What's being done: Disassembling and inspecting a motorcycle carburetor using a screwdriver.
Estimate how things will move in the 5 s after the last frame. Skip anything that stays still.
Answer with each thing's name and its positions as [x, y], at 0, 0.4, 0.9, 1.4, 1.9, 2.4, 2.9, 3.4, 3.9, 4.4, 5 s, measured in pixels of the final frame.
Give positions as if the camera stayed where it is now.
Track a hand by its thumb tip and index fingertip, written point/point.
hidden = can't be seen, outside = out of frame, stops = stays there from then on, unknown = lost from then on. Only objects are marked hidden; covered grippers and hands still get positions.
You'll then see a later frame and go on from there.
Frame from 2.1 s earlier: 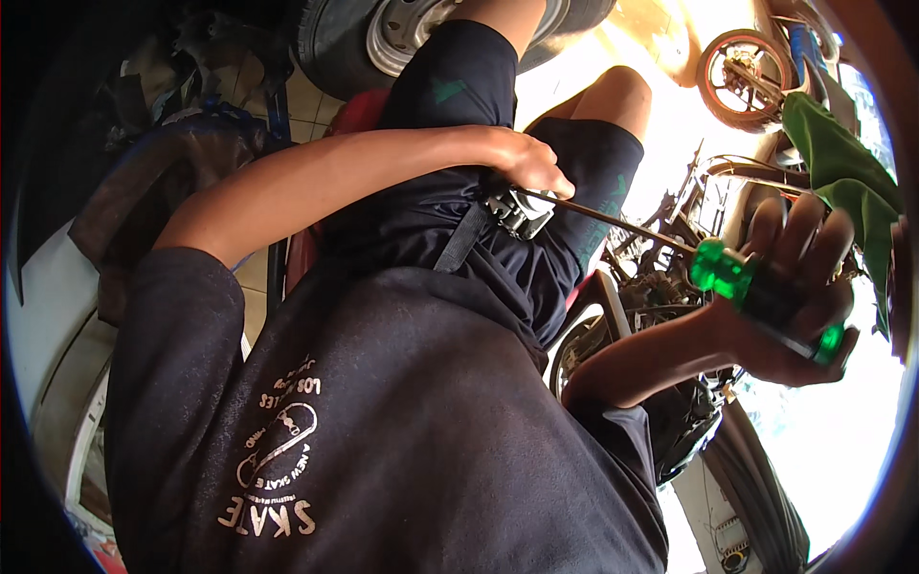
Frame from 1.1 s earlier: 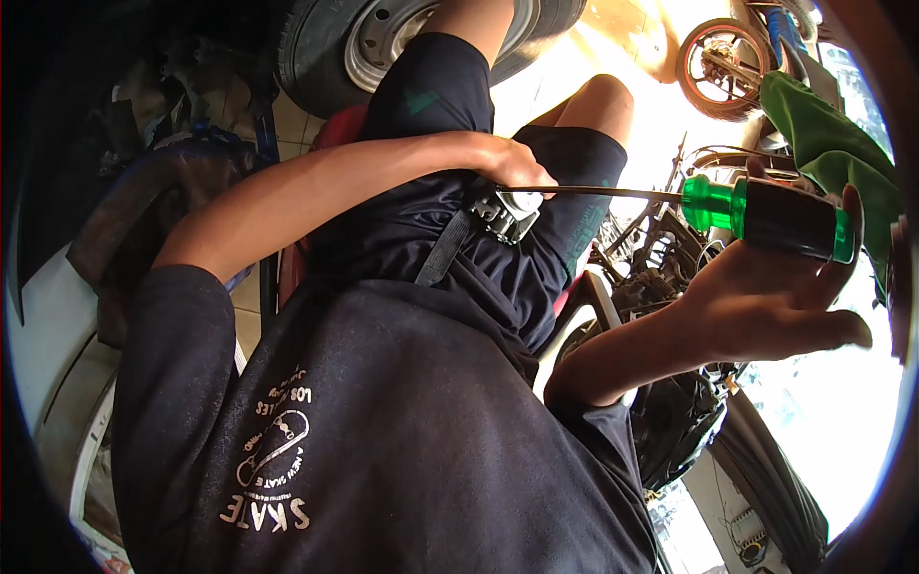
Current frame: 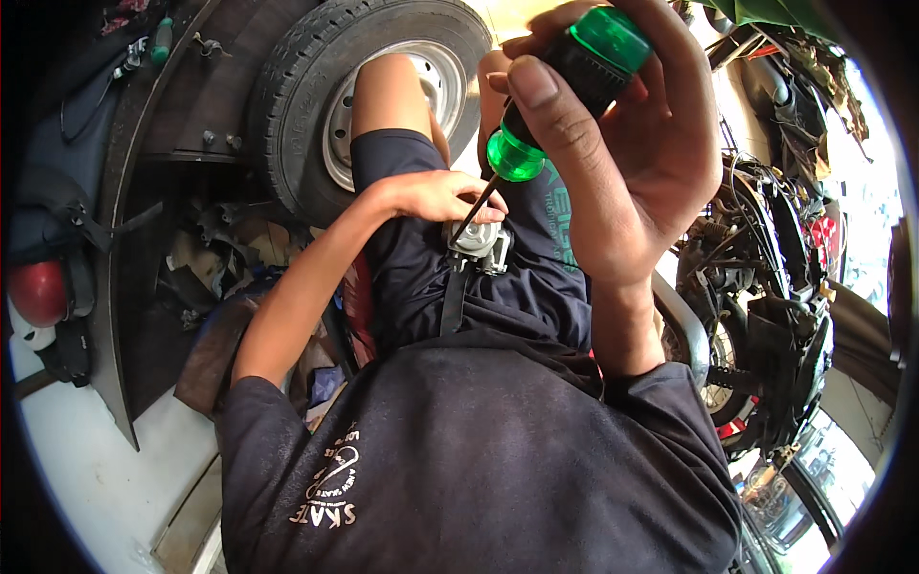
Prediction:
green and black screwdriver: [526, 138] [485, 173] [519, 142] [497, 120] [484, 146] [516, 165] [524, 161] [653, 136] [633, 133] [653, 152] [635, 164]
metal carburetor body: [481, 245] [482, 241] [479, 228] [502, 242] stops
left hand: [500, 219]/[498, 215] [492, 210]/[483, 206] [491, 198]/[491, 194] [480, 197]/[507, 177] [469, 207]/[503, 192] [476, 235]/[480, 218] [489, 225]/[505, 200] [552, 190]/[579, 183] [546, 188]/[567, 181] [545, 192]/[568, 188] [540, 198]/[557, 192]
right hand: [555, 104]/[624, 13] [513, 135]/[584, 30] [549, 113]/[612, 24] [556, 64]/outside [514, 93]/outside [478, 152]/[531, 28] [503, 155]/[567, 25] [745, 99]/[756, 57] [723, 84]/[736, 47] [762, 175]/[761, 35] [745, 165]/[754, 58]

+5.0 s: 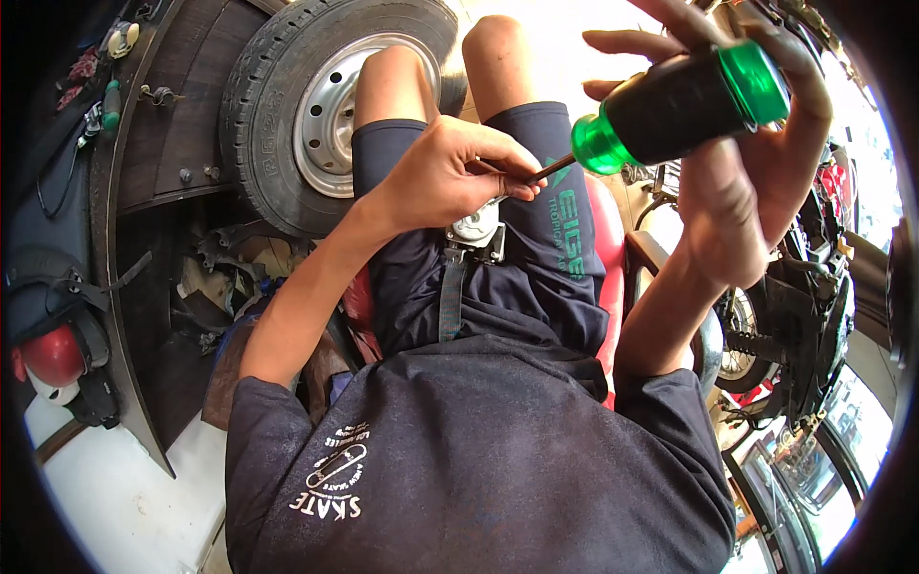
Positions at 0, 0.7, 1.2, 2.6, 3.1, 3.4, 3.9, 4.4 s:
green and black screwdriver: [610, 139] [614, 169] [569, 141] [585, 138] [586, 141] [570, 141] [592, 178] [602, 141]
left hand: [518, 185]/[535, 176] [544, 193]/[559, 175] [547, 195]/[559, 153] [544, 212]/[542, 177] [536, 196]/[555, 175] [552, 205]/[541, 163] [550, 205]/[555, 170] [463, 256]/[492, 181]
right hand: [746, 143]/outside [688, 193]/outside [658, 157]/[748, 7] [645, 129]/[745, 35] [639, 127]/[724, 30] [633, 126]/[707, 26] [621, 122]/[679, 20] [625, 99]/[659, 7]

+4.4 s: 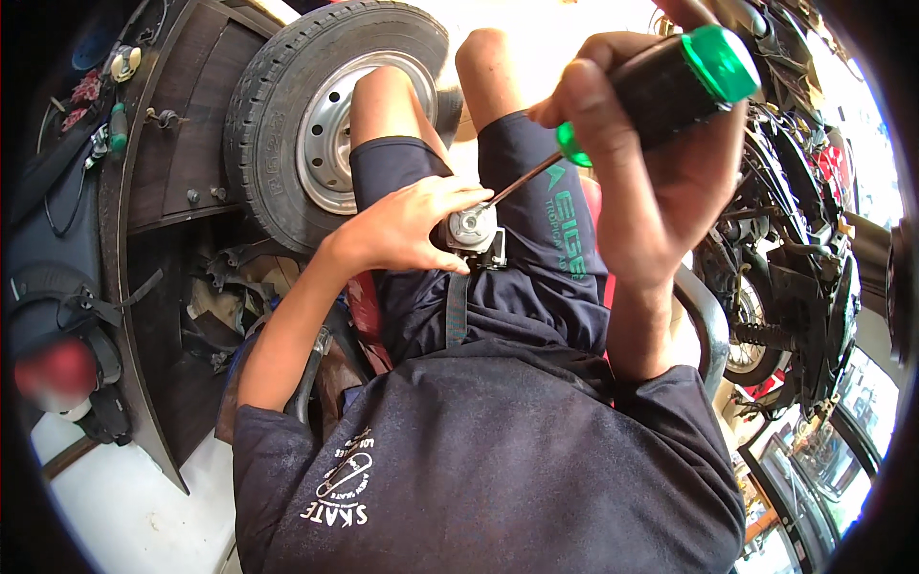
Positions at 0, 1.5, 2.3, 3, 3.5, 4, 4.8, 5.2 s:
green and black screwdriver: [582, 138] [535, 166] [539, 171] [545, 171] [553, 168] [575, 161] [581, 151] [583, 139]
metal carburetor body: [478, 241] [469, 246] [448, 256] [444, 260] [444, 261] [452, 260] [461, 257] [463, 255]
round metal carburetor cap: [471, 225] [453, 232] [432, 247] [426, 250] [425, 251] [430, 256] [444, 265] [457, 272]
left hand: [467, 264]/[491, 189] [448, 265]/[466, 206] [438, 278]/[446, 219] [435, 276]/[442, 220] [437, 273]/[443, 220] [441, 274]/[447, 225] [443, 278]/[460, 235] [445, 275]/[473, 237]
right hand: [598, 96]/[624, 6] [508, 176]/[525, 146] [515, 178]/[513, 167] [522, 177]/[521, 174] [530, 172]/[525, 170] [543, 162]/[541, 168] [541, 155]/[544, 169] [544, 149]/[553, 157]

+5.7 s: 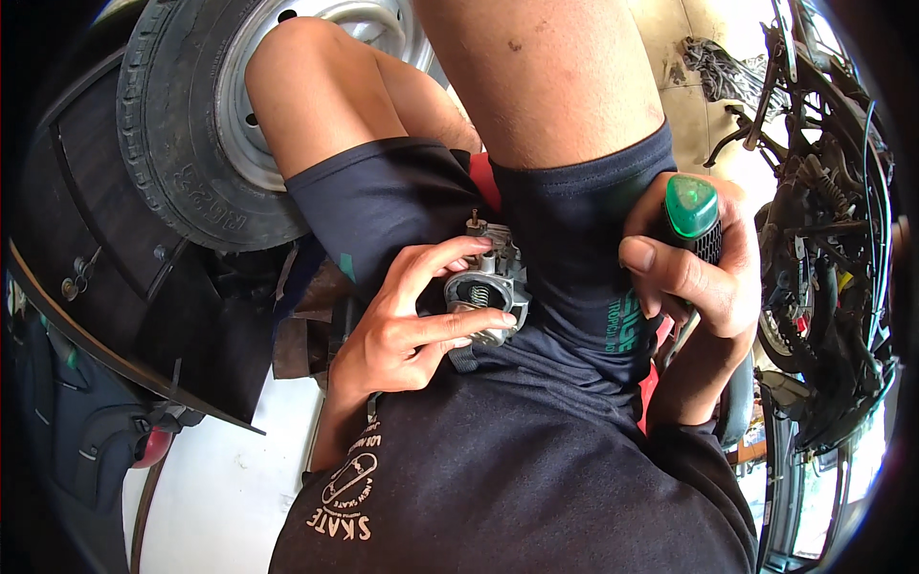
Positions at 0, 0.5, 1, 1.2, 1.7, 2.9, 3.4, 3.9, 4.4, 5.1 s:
green and black screwdriver: [695, 244] [698, 236] [707, 228] [719, 228] [720, 244] [573, 271] [574, 236] [572, 238] [574, 246] [620, 274]
round metal carburetor cap: [484, 331] [484, 330] [487, 326] [492, 325] [496, 319] [486, 286] [493, 264] [489, 261] [489, 267] [491, 260]
left hand: [462, 333]/[511, 317] [464, 337]/[509, 313] [464, 334]/[507, 310] [470, 337]/[509, 309] [477, 338]/[508, 303] [468, 311]/[482, 256] [465, 291]/[458, 265] [461, 287]/[454, 280] [467, 294]/[457, 283] [445, 282]/[450, 259]
right hand: [622, 253]/[638, 260] [621, 248]/[639, 256] [646, 247]/[656, 253] [669, 240]/[676, 250] [675, 236]/[682, 250] [517, 275]/[519, 270] [528, 247]/[528, 240] [521, 246]/[528, 238] [521, 253]/[525, 245] [565, 266]/[587, 250]

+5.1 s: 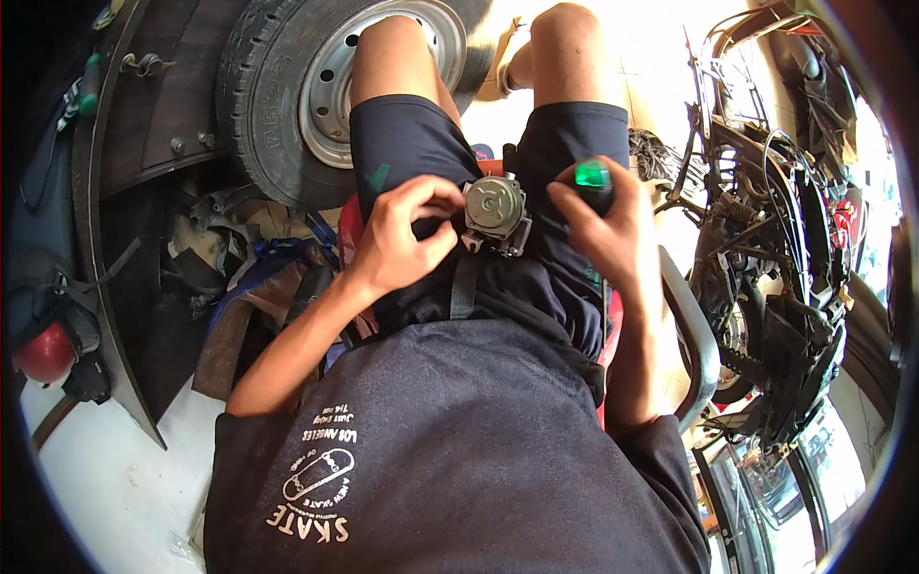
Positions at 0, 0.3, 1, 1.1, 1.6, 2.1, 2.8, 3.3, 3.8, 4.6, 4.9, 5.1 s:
green and black screwdriver: [593, 197] [624, 192] [611, 204] [609, 204] [579, 208] [590, 209] [600, 200] [598, 194] [537, 259] [520, 263] [516, 259] [509, 257]
metal carburetor body: [497, 224] [497, 224] [497, 224] [497, 224] [497, 224] [497, 224] [497, 224] [497, 224] [496, 216] [486, 213] [484, 210] [478, 208]
round metal carburetor cap: [492, 205] [489, 201] [475, 200] [473, 202] [468, 203] [458, 210] [450, 224] [452, 218] [470, 215] [474, 210] [470, 213] [466, 212]
left hand: [449, 225]/[461, 200] [490, 179]/[494, 158] [469, 181]/[483, 179] [464, 182]/[480, 179] [455, 185]/[473, 173] [437, 197]/[450, 184] [425, 220]/[429, 202] [427, 214]/[436, 197] [453, 202]/[466, 193] [460, 197]/[475, 189] [454, 199]/[467, 190] [450, 197]/[463, 189]
right hand: [556, 187]/[568, 187] [582, 178]/[589, 181] [569, 190]/[580, 196] [568, 190]/[582, 197] [539, 197]/[553, 195] [549, 202]/[562, 199] [551, 193]/[557, 201] [549, 187]/[552, 192] [506, 261]/[505, 221] [500, 256]/[502, 224] [496, 253]/[498, 221] [493, 252]/[495, 220]

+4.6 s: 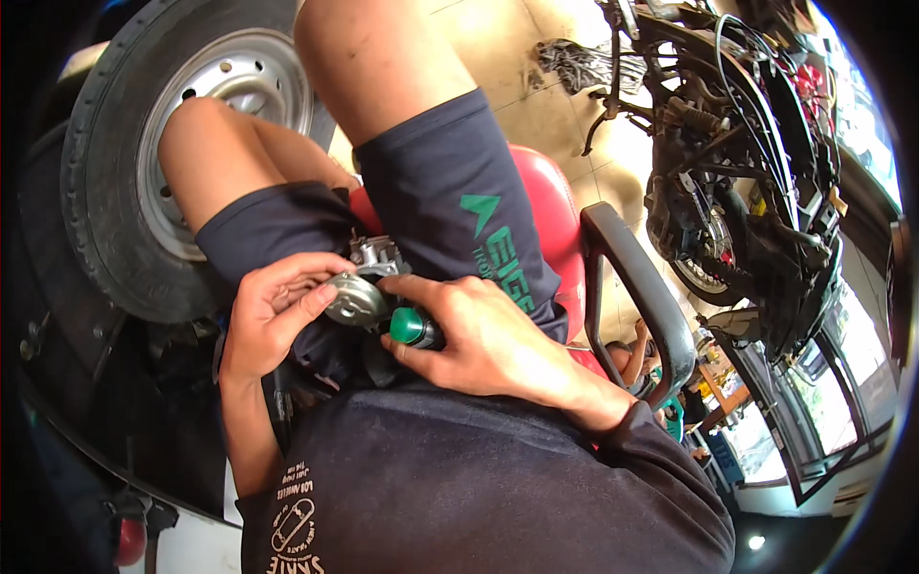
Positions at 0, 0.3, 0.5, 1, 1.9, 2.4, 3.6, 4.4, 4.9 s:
green and black screwdriver: [425, 333] [420, 327] [413, 326] [399, 317] [378, 305] [375, 308] [388, 291] [470, 284] [690, 431]
metal carburetor body: [378, 268] [374, 265] [367, 265] [363, 259] [349, 266] [349, 264] [352, 249] [390, 260] [406, 255]
round metal carburetor cap: [353, 300] [351, 302] [347, 300] [343, 294] [333, 300] [329, 296] [346, 284] [374, 266] [389, 261]
left hand: [333, 291]/[347, 266] [330, 291]/[342, 266] [326, 290]/[338, 265] [327, 284]/[340, 260] [326, 297]/[335, 267] [331, 310]/[334, 267] [349, 281]/[358, 250] [381, 253]/[388, 234] [398, 246]/[416, 232]
right hand: [399, 342]/[393, 291] [395, 336]/[387, 288] [391, 336]/[384, 286] [387, 329]/[382, 286] [375, 321]/[379, 296] [374, 322]/[376, 294] [383, 308]/[392, 263] [432, 316]/[453, 277] [706, 436]/[726, 394]

